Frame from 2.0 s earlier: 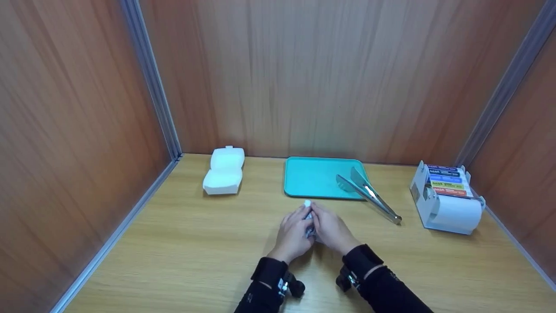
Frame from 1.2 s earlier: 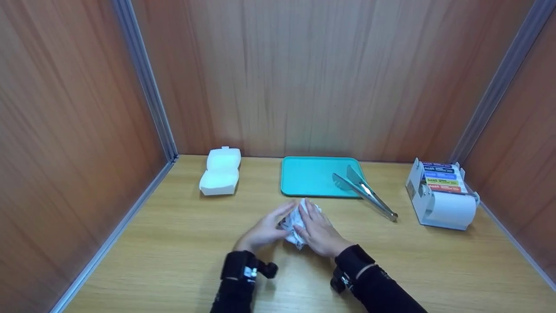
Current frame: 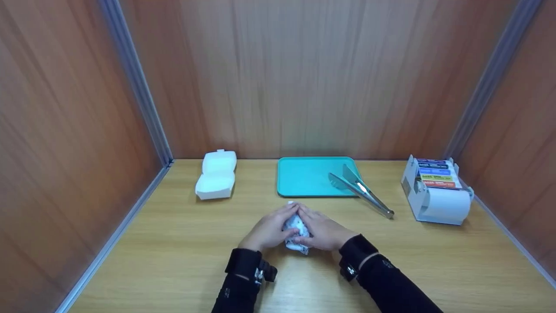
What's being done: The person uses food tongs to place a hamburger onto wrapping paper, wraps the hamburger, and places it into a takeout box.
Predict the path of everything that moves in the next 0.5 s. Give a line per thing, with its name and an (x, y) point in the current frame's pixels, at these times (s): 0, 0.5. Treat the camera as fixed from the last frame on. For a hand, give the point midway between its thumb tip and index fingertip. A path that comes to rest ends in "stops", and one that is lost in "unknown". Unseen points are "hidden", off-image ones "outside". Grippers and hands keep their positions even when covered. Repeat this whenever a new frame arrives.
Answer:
right hand: (292, 223) (310, 227)

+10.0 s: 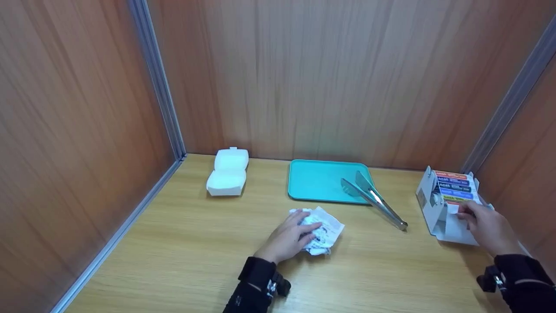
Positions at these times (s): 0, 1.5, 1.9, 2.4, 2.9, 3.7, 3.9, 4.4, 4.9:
purple label sticker: (454, 209) hidden (421, 216) (362, 216) (344, 233) (325, 240) stops
left hand: (315, 229) (314, 229) (315, 230) (322, 235) (326, 235) (317, 233) stops
right hand: (455, 215) (477, 216) (420, 207) (360, 207) (343, 224) (324, 234) stops

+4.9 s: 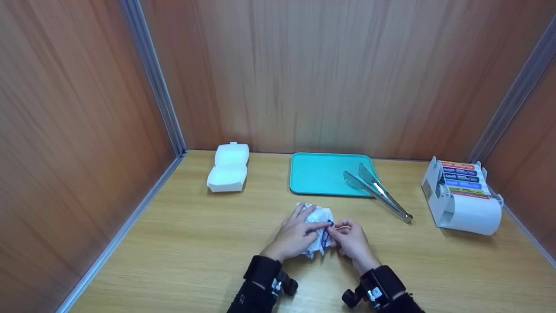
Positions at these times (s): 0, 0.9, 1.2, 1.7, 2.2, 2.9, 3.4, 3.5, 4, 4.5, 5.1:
paper-wrapped hamburger: (315, 228) (313, 227) (313, 226) (313, 227) (312, 226) (309, 224) (309, 224) (309, 224) (301, 220) (323, 222) (343, 227)
left hand: (318, 227) (317, 226) (318, 225) (317, 224) (317, 222) (315, 220) (317, 221) (316, 220) (295, 208) (312, 219) (312, 222)
right hand: (328, 228) (317, 243) (316, 245) (315, 241) (319, 233) (309, 235) (313, 238) (316, 234) (311, 219) (314, 225) (337, 232)

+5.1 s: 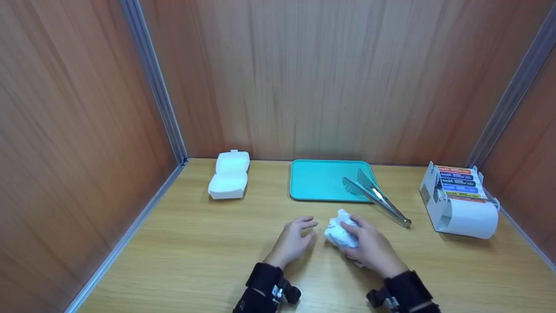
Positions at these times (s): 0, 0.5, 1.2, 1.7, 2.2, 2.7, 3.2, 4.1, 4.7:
paper-wrapped hamburger: (342, 233) (371, 236) (376, 236) (376, 235) (376, 236) (376, 236) (377, 236) (377, 236) (381, 234)
white clamshell takeout box: (229, 176) (229, 176) (229, 176) (227, 177) (229, 193) (258, 205) (286, 217) (326, 228) (327, 226)
left hand: (313, 228) (290, 229) (229, 203) (232, 205) (237, 214) (263, 237) (292, 254) (328, 268) (332, 242)
right hand: (337, 237) (364, 240) (374, 241) (373, 241) (372, 240) (372, 240) (372, 240) (373, 240) (380, 232)

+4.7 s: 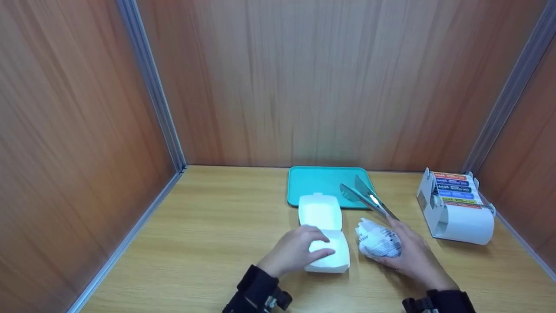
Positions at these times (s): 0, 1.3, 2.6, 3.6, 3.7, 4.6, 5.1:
paper-wrapped hamburger: (378, 240) (324, 237) (323, 250) (320, 252) stops
left hand: (329, 249) (310, 235) (303, 246) (303, 248) (304, 247) (298, 257) (302, 258)
right hand: (377, 238) (327, 237) (337, 251) (334, 262) (334, 261) (335, 261) (335, 268)

